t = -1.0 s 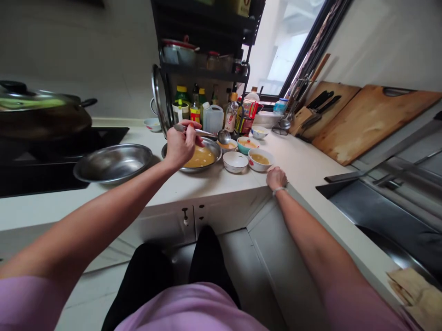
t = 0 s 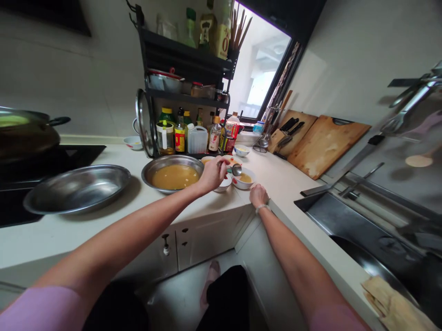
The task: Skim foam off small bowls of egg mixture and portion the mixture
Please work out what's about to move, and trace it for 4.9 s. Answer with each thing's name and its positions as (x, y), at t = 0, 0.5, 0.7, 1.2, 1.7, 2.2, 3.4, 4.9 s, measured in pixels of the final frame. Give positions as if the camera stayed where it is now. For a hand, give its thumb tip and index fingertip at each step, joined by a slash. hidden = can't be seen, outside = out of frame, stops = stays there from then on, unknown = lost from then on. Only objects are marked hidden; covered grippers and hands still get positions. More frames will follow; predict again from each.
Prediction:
long-handled metal spoon: (227, 167) (228, 172) (224, 169) (216, 159) (163, 156) (183, 150) (223, 163) (197, 155)
left hand: (225, 164)/(230, 165) (219, 159)/(225, 165) (216, 156)/(222, 162) (204, 150)/(208, 150) (154, 145)/(161, 147) (173, 145)/(180, 147) (213, 155)/(219, 154) (185, 148)/(191, 148)

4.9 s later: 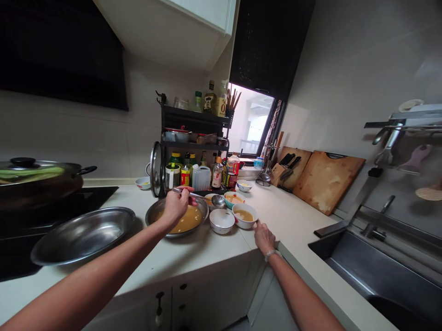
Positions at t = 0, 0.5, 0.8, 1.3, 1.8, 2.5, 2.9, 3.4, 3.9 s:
long-handled metal spoon: (200, 196) (230, 206) (227, 207) (221, 198) (170, 200) (202, 201) (227, 206) (230, 208) (227, 203)
left hand: (189, 190)/(195, 189) (231, 201)/(235, 203) (221, 197)/(225, 198) (209, 193)/(214, 191) (158, 192)/(164, 192) (189, 194)/(195, 195) (221, 198)/(225, 200) (224, 201)/(229, 203) (219, 195)/(224, 195)

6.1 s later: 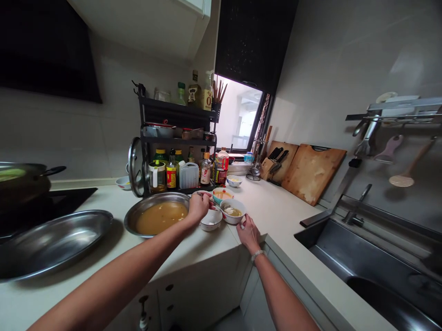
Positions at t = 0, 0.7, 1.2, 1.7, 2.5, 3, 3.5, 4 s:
long-handled metal spoon: (215, 203) (191, 195) (145, 203) (197, 195) (214, 200) (192, 194) (145, 206) (192, 192)
left hand: (208, 195)/(213, 196) (177, 188)/(182, 185) (139, 202)/(145, 202) (187, 189)/(193, 189) (205, 193)/(210, 192) (178, 188)/(182, 186) (138, 202)/(145, 203) (183, 187)/(189, 188)

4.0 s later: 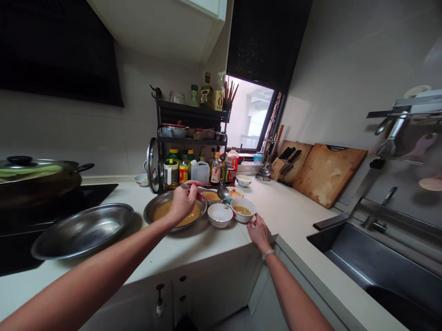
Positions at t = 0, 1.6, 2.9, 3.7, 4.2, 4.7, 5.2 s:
long-handled metal spoon: (205, 189) (164, 192) (229, 202) (193, 190) (167, 199) (222, 195) (229, 202)
left hand: (197, 184)/(202, 185) (156, 186)/(162, 187) (223, 195)/(227, 196) (179, 184)/(184, 182) (164, 198)/(169, 198) (216, 189)/(220, 191) (223, 194)/(228, 196)

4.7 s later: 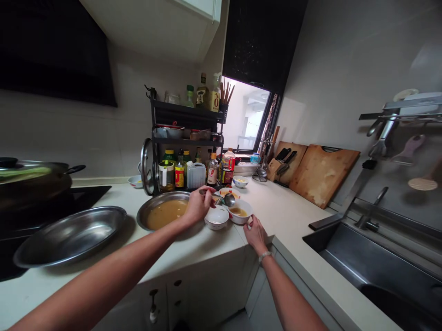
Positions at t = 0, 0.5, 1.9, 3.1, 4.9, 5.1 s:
long-handled metal spoon: (218, 197) (225, 204) (152, 208) (223, 195) (209, 186) (230, 188)
left hand: (211, 191)/(215, 192) (219, 196)/(224, 197) (151, 209)/(156, 209) (219, 189)/(221, 194) (201, 185)/(203, 188) (227, 191)/(231, 192)
right hand: (247, 224)/(250, 215) (248, 224)/(251, 215) (247, 223)/(251, 215) (248, 223)/(249, 217) (246, 215)/(247, 210) unknown

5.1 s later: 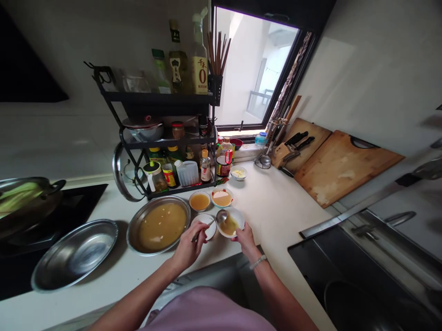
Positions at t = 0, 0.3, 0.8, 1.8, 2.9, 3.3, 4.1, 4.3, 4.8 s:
long-handled metal spoon: (209, 225) (214, 226) (204, 221) (148, 228) (196, 221) (190, 219) (142, 229) (159, 226) (203, 224)
small white bowl with red pattern holding egg mixture: (230, 223) (232, 224) (229, 222) (224, 215) (223, 215) (222, 214) stops
left hand: (204, 233)/(210, 229) (208, 225)/(212, 226) (193, 216)/(197, 217) (140, 241)/(146, 235) (183, 217)/(188, 219) (173, 217)/(178, 218) (135, 244)/(142, 237) (145, 242)/(154, 233) (196, 238)/(205, 235)

